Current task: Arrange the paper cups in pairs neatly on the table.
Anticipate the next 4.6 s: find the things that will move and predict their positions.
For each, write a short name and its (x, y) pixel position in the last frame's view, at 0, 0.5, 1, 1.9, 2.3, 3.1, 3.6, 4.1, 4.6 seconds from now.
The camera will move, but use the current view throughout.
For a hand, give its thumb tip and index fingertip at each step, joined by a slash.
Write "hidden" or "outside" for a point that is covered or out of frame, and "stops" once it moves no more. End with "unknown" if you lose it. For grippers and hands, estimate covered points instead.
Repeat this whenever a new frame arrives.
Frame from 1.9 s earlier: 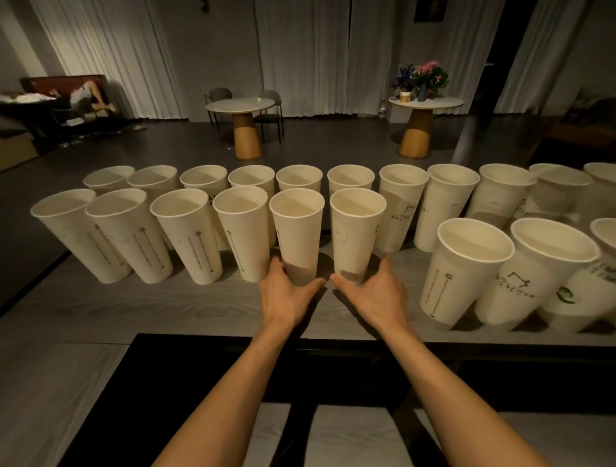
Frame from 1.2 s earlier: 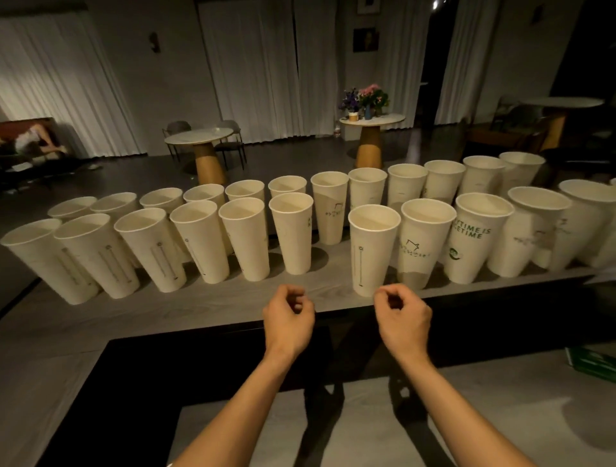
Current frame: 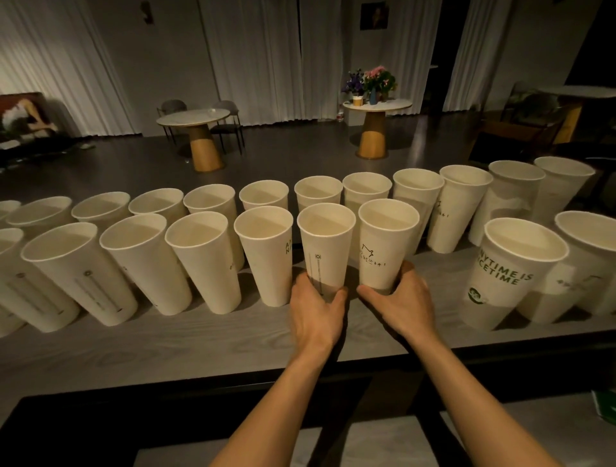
white paper cup with green slogan: (506, 273) (506, 273) (506, 273) (498, 266) (443, 238) (436, 240) stops
white paper cup with cat logo: (568, 267) (568, 267) (568, 267) (557, 257) (495, 236) (483, 239) stops
white paper cup with cat logo: outside outside outside outside outside outside outside outside (547, 228)
left hand: (343, 287)/(315, 271) (352, 299)/(314, 276) (378, 347)/(369, 335) (510, 315)/(451, 271) (454, 279)/(417, 255) (494, 318)/(462, 286) (612, 315)/(560, 272) outside/(589, 249) (564, 259)/(510, 236)
right hand: (357, 289)/(388, 263) (355, 297)/(393, 271) (400, 362)/(406, 322) (519, 303)/(551, 282) (470, 275)/(495, 259) (506, 310)/(508, 297) outside outside (574, 260)/(593, 248)

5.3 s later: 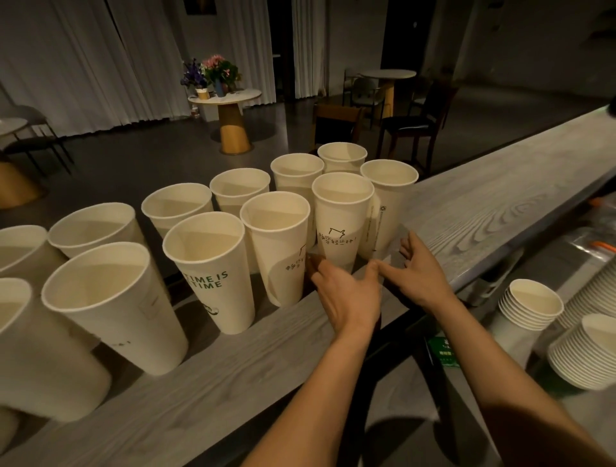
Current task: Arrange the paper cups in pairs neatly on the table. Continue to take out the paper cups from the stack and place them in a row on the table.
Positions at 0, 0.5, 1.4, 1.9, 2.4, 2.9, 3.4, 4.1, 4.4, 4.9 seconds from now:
left hand: (375, 261)/(336, 262) (372, 323)/(327, 297) unknown
right hand: (371, 263)/(389, 232) (368, 326)/(385, 287) unknown

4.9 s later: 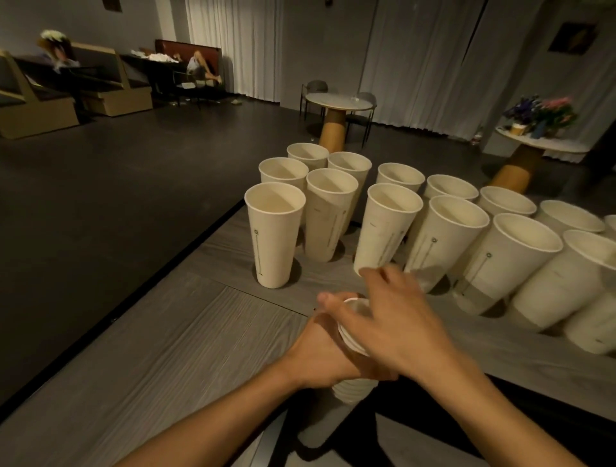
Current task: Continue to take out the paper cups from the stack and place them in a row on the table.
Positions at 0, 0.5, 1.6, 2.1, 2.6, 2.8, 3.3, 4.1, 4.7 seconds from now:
stack of white paper cups: (346, 380) (352, 394) (347, 386) (353, 378) (351, 381) (352, 388) (380, 411) (376, 406) (369, 399)
white paper cup with line marking: hidden hidden (391, 236) (343, 249) (338, 250) stops
white paper cup with cat logo: hidden hidden hidden hidden hidden hidden hidden (455, 307) (484, 258)
left hand: (377, 363)/(368, 307) (396, 376)/(374, 309) (382, 364)/(369, 317) (381, 373)/(369, 320) (382, 370)/(365, 316) (387, 376)/(370, 311) (420, 407)/(401, 311) (422, 362)/(409, 311) (410, 373)/(400, 329)
right hand: (319, 292)/(352, 273) (348, 335)/(379, 322) (372, 241)/(393, 197) (321, 255)/(350, 213) (332, 273)/(362, 239) (348, 315)/(366, 298) (379, 353)/(396, 350) (481, 274)/(483, 221) (457, 263)/(493, 214)

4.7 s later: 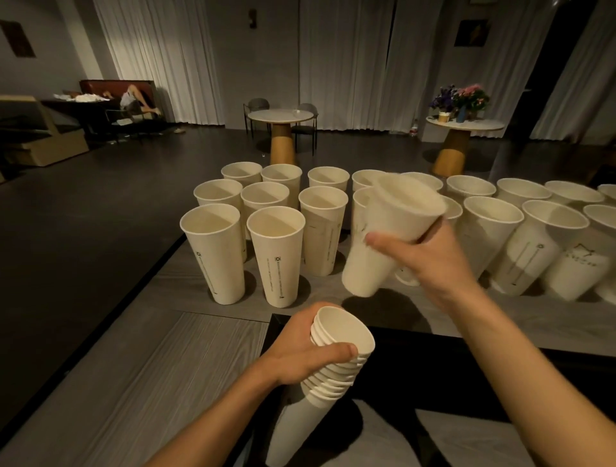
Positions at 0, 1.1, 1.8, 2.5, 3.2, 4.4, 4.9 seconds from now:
stack of white paper cups: (322, 380) (344, 381) (359, 387) (360, 380) (411, 393) (511, 370) (518, 386)
white paper cup with cat logo: (390, 234) (335, 261) stops
white paper cup with line marking: hidden hidden (418, 292) (394, 262) stops
left hand: (353, 347)/(345, 312) (398, 361)/(378, 308) (400, 351)/(383, 309) (401, 362)/(381, 311) (472, 382)/(452, 316) (559, 399)/(523, 305) (566, 369)/(542, 308)
right hand: (367, 243)/(391, 196) (346, 318)/(365, 316) (420, 293)/(418, 259) (372, 285)/(395, 247) (424, 334)/(424, 320) (536, 324)/(509, 287) (532, 310)/(509, 305)

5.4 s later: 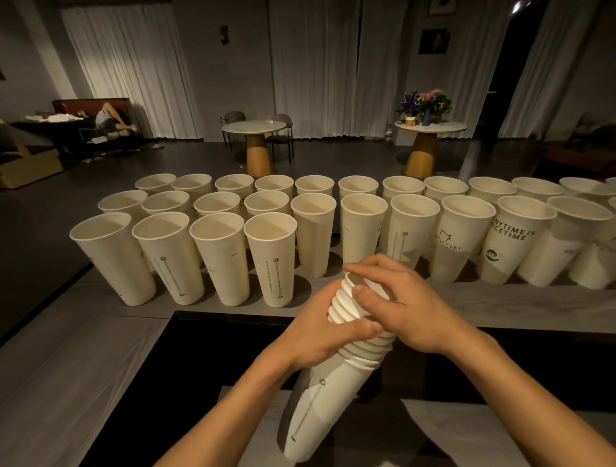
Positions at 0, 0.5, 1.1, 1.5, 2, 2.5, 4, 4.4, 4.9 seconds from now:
stack of white paper cups: (339, 366) (358, 319) (326, 359) (310, 362) (294, 360) (308, 352) (328, 358) (352, 359) (368, 376)
white paper cup with line marking: hidden hidden (380, 277) (358, 277) (332, 257) stops
left hand: (379, 326)/(374, 290) (399, 323)/(371, 274) (371, 319)/(360, 279) (342, 317)/(336, 288) (329, 320)/(317, 299) (355, 342)/(334, 297) (379, 332)/(356, 295) (408, 334)/(391, 303) (431, 351)/(406, 304)
right hand: (354, 287)/(339, 262) (357, 285)/(353, 285) (387, 247)/(385, 206) (359, 272)/(362, 241) (310, 258)/(338, 219) (322, 275)/(332, 287) (359, 278)/(385, 241) (364, 295)/(378, 322) (445, 268)/(464, 236)

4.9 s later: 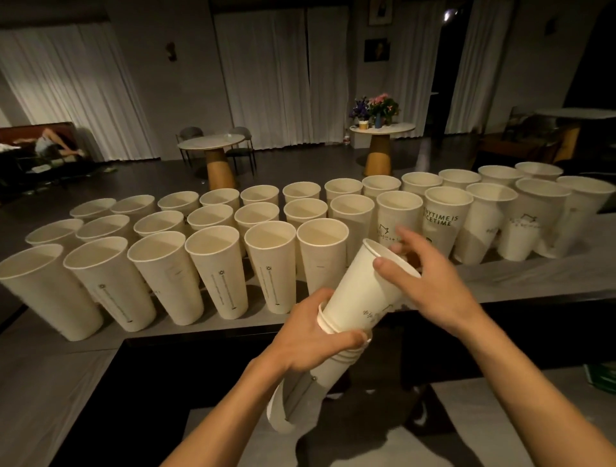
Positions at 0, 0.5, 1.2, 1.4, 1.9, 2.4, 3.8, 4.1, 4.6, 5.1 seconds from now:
stack of white paper cups: (316, 371) (328, 362) (345, 350) (357, 348) (384, 346) (380, 364) (398, 343) (408, 336) (431, 318) (435, 312)
white paper cup with cat logo: (369, 287) (403, 249) (376, 250) stops
white paper cup with cat logo: hidden hidden hidden hidden hidden (434, 281) (421, 244) stops
left hand: (368, 337)/(348, 298) (375, 330)/(349, 293) (397, 343)/(377, 291) (414, 331)/(385, 284) (443, 351)/(424, 291) (427, 334)/(410, 294) (454, 334)/(421, 289) (459, 335)/(437, 284) (478, 338)/(449, 286) (476, 331)/(449, 282)
right hand: (368, 259)/(389, 228) (380, 256)/(400, 224) (363, 274)/(376, 280) (365, 291)/(380, 305) (396, 299)/(409, 299) (449, 284)/(454, 239) (415, 287)/(426, 310) (425, 291)/(435, 301) (431, 292)/(442, 295) (439, 286)/(445, 288)

